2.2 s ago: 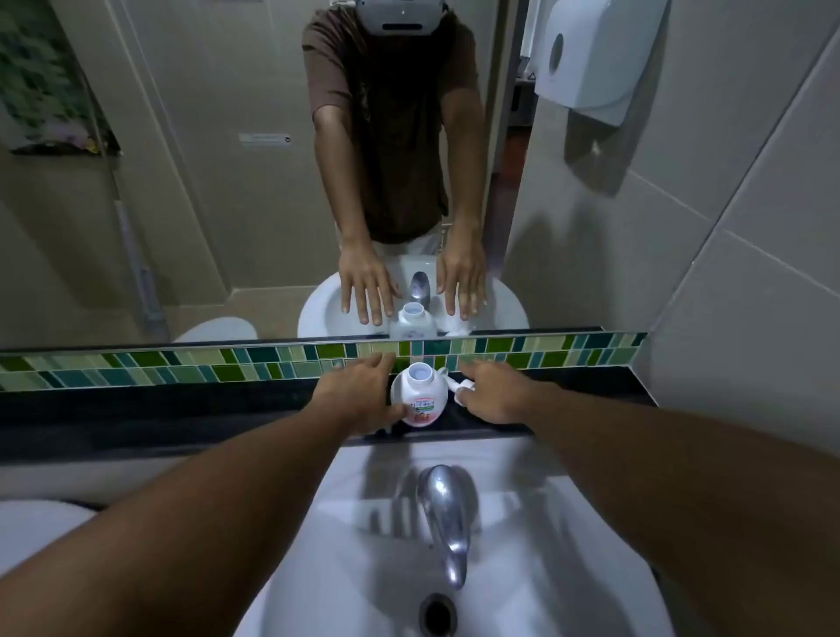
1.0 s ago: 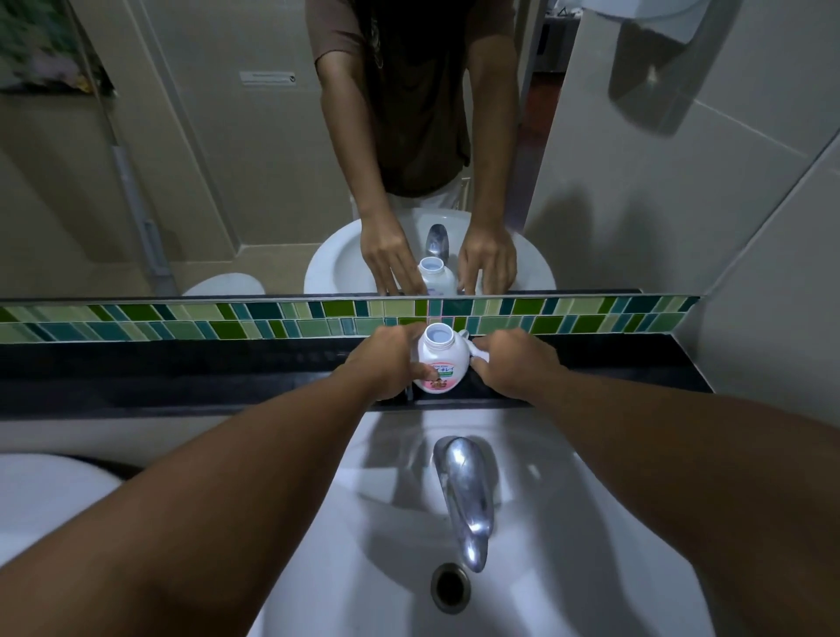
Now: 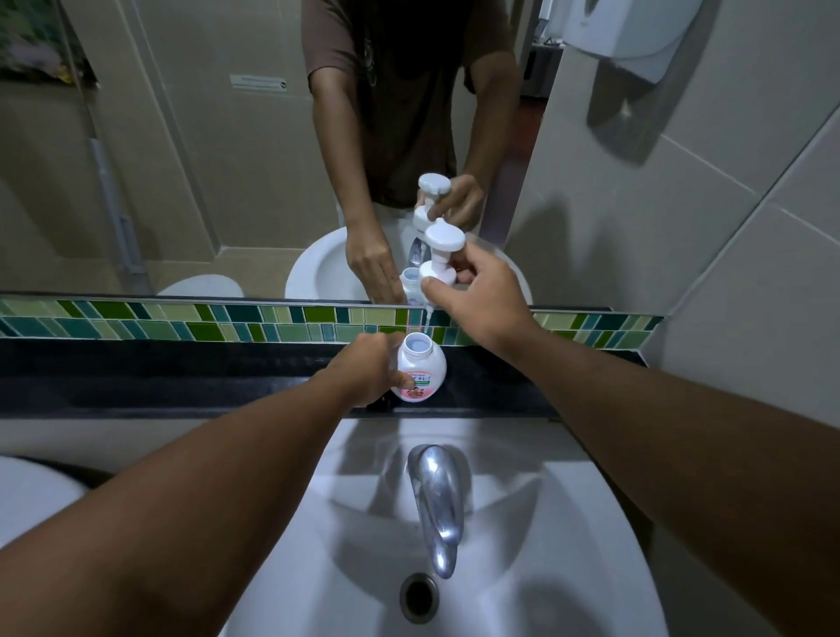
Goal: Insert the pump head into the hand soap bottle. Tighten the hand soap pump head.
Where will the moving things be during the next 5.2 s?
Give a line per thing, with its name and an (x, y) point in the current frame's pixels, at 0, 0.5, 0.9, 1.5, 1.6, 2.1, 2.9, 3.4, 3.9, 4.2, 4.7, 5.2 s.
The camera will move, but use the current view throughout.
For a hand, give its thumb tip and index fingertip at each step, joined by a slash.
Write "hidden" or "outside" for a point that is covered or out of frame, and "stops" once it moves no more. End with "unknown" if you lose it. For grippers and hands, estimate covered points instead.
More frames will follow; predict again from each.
white soap pump head: (441, 256) (421, 307) (422, 310) (419, 327) (420, 326) (420, 328) (419, 328) (418, 327) (420, 327) (426, 332) (426, 309) (425, 309)
left hand: (413, 385)/(411, 347) (411, 383)/(407, 347) (411, 382)/(408, 348) (410, 383)/(407, 355) (410, 384)/(399, 362) (408, 385)/(409, 357) (407, 387)/(407, 349) (408, 388)/(409, 351) (408, 388)/(408, 353) (411, 390)/(411, 353) (415, 371)/(414, 334) (416, 373)/(413, 336)
right hand: (427, 282)/(435, 259) (409, 332)/(416, 305) (410, 336)/(421, 316) (390, 349)/(429, 333) (394, 344)/(426, 322) (404, 352)/(431, 344) (402, 365)/(431, 347) (410, 349)/(416, 334) (411, 352)/(417, 324) (394, 359)/(434, 340) (400, 337)/(436, 320) (410, 333)/(424, 312)

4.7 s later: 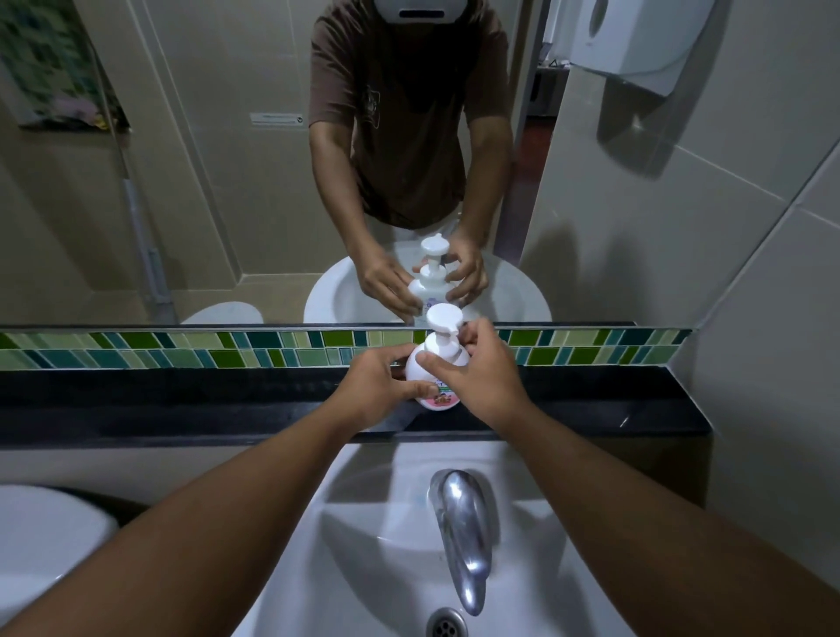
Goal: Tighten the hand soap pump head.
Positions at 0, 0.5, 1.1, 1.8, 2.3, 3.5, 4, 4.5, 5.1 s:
white soap pump head: (444, 330) (442, 330) (431, 333) (434, 350) stops
white hand soap bottle: (434, 381) (435, 382) (426, 382) (428, 394) stops
left hand: (434, 393)/(432, 356) (435, 395)/(431, 358) (424, 397)/(421, 360) (428, 408)/(424, 371) (425, 410)/(424, 376) (425, 410)/(423, 377) (427, 411)/(423, 379) (426, 408)/(429, 374) (419, 408)/(420, 380)
right hand: (418, 359)/(454, 341) (428, 354)/(442, 333) (425, 360)/(428, 336) (422, 375)/(434, 355) (412, 347)/(434, 306) (425, 345)/(426, 318) (424, 347)/(427, 319) stops

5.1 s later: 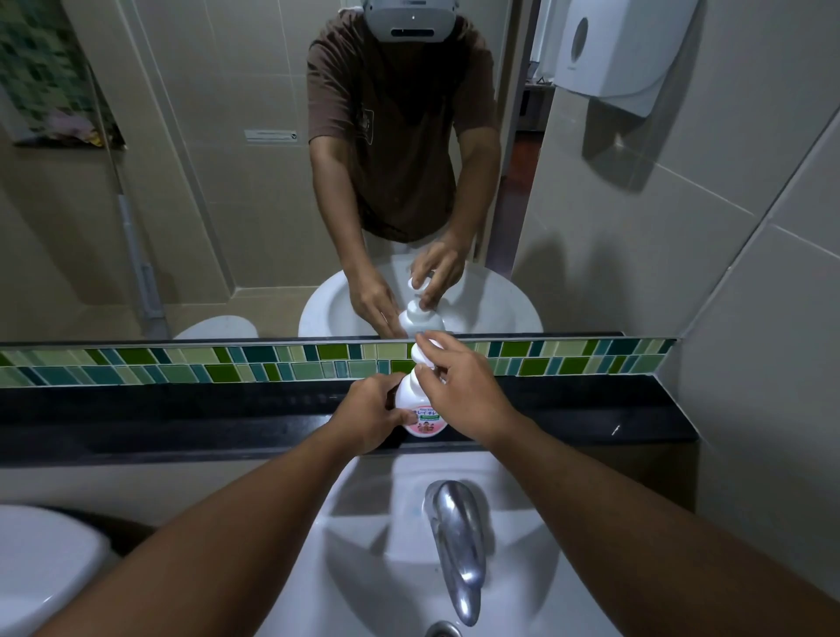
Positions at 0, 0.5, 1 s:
left hand: (413, 419)/(414, 392) (415, 424)/(414, 388) (411, 424)/(408, 372)
right hand: (424, 368)/(420, 338) (419, 371)/(437, 315) (427, 413)/(443, 369)

